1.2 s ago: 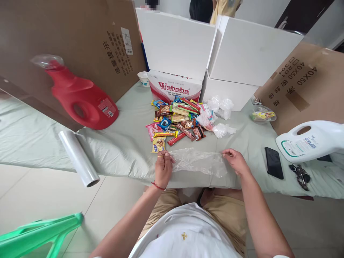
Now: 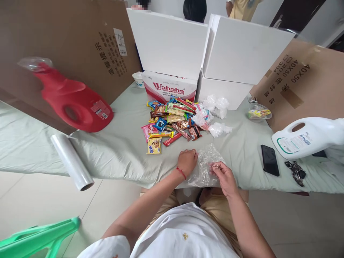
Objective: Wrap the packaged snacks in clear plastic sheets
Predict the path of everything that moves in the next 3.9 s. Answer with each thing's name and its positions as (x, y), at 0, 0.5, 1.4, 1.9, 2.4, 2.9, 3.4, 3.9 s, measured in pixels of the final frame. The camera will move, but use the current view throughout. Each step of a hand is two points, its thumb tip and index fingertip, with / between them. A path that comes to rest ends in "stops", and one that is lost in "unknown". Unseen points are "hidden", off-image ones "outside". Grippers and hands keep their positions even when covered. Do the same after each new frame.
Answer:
clear plastic sheet: (205, 166) (210, 166) (189, 162) (198, 164) (195, 169) (197, 168) (197, 170) hidden
brown snack packet: (195, 133) (195, 133) (195, 133) (195, 133) (195, 133) (195, 133) (202, 130) (192, 164)
left hand: (197, 153)/(195, 154) (197, 155)/(194, 154) (166, 158)/(163, 157) (184, 160)/(187, 153) (184, 158)/(186, 150) (183, 162)/(182, 150) (183, 162)/(182, 149) unknown
right hand: (213, 167)/(213, 169) (226, 186)/(226, 188) (210, 153)/(211, 157) (217, 153)/(217, 157) (209, 159)/(207, 150) (214, 147)/(212, 145) (200, 137)/(201, 127) (186, 144)/(183, 138)

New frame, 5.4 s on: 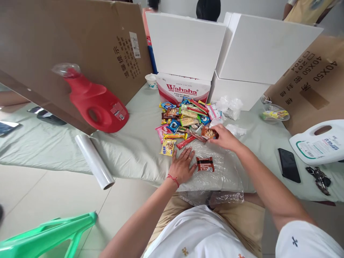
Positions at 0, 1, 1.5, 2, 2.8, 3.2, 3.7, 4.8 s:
brown snack packet: (210, 133) (209, 166) (205, 167) (205, 165) (206, 166) (206, 166) (206, 166) (208, 164)
left hand: (196, 163)/(196, 151) (196, 163)/(196, 151) (196, 163)/(196, 151) (196, 163)/(196, 151) (195, 154)/(193, 137) (190, 157)/(197, 152) (188, 188)/(193, 188) (209, 173)/(211, 173)
right hand: (208, 142)/(207, 131) (210, 174)/(206, 158) (207, 174)/(204, 159) (206, 175)/(203, 159) (209, 149)/(208, 148) (214, 159)/(213, 160) (216, 171)/(208, 170) (225, 192)/(218, 191)

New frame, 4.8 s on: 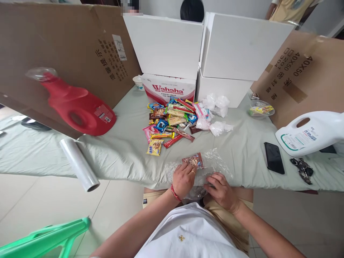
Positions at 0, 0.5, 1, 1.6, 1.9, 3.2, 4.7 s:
clear plastic sheet: (203, 171) (192, 166) (179, 167) (192, 167) (196, 166) (183, 162) (182, 163)
left hand: (194, 170)/(197, 170) (191, 172)/(196, 174) (164, 163)/(164, 157) (177, 167)/(183, 162) (184, 159)/(187, 156) (169, 154)/(168, 144) (171, 158)/(168, 152)
right hand: (210, 188)/(202, 187) (199, 161)/(194, 162) (192, 156)/(191, 158) (192, 157)/(190, 160) (196, 158)/(195, 159) (193, 166)/(187, 160) (194, 166)/(188, 163)

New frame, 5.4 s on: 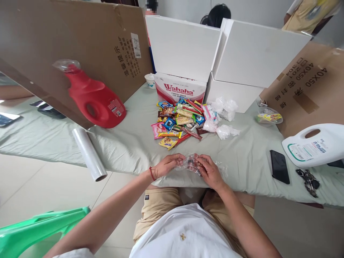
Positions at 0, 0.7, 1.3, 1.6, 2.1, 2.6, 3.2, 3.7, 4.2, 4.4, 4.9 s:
clear plastic sheet: (191, 163) (192, 163) (190, 162) (199, 162) (196, 160) (200, 165) (206, 173) (198, 161) (198, 157) (198, 157) (202, 163)
brown snack packet: (194, 163) (194, 164) (194, 164) (199, 163) (195, 160) (197, 160) (198, 161) (198, 161) (200, 162) stops
brown snack packet: (194, 163) (194, 163) (194, 164) (199, 162) (195, 159) (197, 160) (198, 161) (198, 161) (200, 162) stops
left hand: (182, 162)/(188, 161) (185, 155)/(184, 159) (183, 151)/(180, 154) (198, 154)/(196, 158) (201, 175)/(208, 165) (199, 162)/(202, 161) (199, 166)/(202, 164) (194, 170)/(201, 169) (195, 158)/(196, 162) (194, 156)/(194, 157) (201, 155)/(198, 155)
right hand: (200, 166)/(195, 158) (199, 166)/(195, 158) (198, 164)/(194, 156) (197, 163)/(200, 149) (205, 167)/(198, 159) (205, 166)/(200, 162) (212, 173)/(215, 178) (204, 160)/(205, 159) (207, 164)/(205, 157) (207, 164)/(205, 157) (207, 155)/(209, 151)

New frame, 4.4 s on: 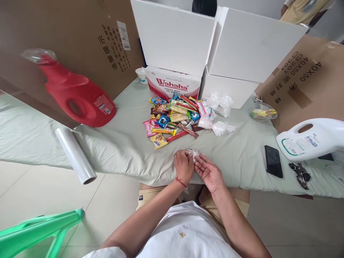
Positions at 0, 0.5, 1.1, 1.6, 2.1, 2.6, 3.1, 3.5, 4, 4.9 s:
clear plastic sheet: (193, 155) (199, 161) (193, 168) (190, 167) (201, 176) (202, 160) (204, 156) (204, 158) (209, 163) (251, 99)
brown snack packet: (195, 161) (199, 161) (193, 168) (190, 167) (201, 176) (202, 160) (204, 156) (204, 158) (209, 163) (251, 99)
brown snack packet: (195, 161) (199, 161) (193, 168) (190, 167) (201, 176) (202, 160) (204, 156) (204, 158) (209, 162) (251, 99)
left hand: (189, 154)/(189, 155) (196, 154)/(194, 153) (188, 151)/(187, 159) (185, 152)/(185, 160) (197, 182)/(206, 163) (202, 164)/(201, 156) (203, 162)/(192, 155) (204, 164)/(201, 162) (210, 170)/(203, 173) (145, 163)/(141, 170)
right hand: (202, 162)/(200, 155) (202, 154)/(204, 149) (200, 154)/(197, 155) (190, 176)/(189, 156) (198, 186)/(196, 176) (205, 166)/(203, 155) (201, 163)/(202, 156) (204, 164)/(204, 161) (211, 170)/(210, 176) (242, 124)/(244, 127)

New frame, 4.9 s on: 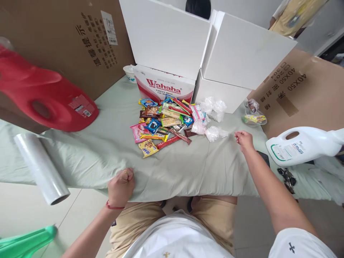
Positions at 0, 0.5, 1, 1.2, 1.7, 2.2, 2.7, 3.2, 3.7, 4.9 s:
crumpled clear plastic sheet: (215, 133) (214, 134) (195, 177) (194, 178) (194, 176) (185, 174) (185, 178) (190, 172) (190, 171) (192, 176)
left hand: (132, 175)/(126, 183) (128, 181)/(124, 184) (193, 174)/(190, 177) (194, 176)/(189, 179) (179, 165)/(175, 169) (178, 165)/(173, 168) (173, 167)/(168, 169) (178, 171)/(178, 174) (181, 176)/(180, 179) (180, 161)/(176, 163)
right hand: (234, 130)/(236, 133) (215, 135)/(218, 135) (199, 173)/(198, 171) (201, 173)/(196, 169) (208, 172)/(209, 173) (194, 178)/(193, 174) (188, 186)/(190, 174) (198, 172)/(198, 174) (217, 166)/(214, 163) (213, 173)/(213, 175)

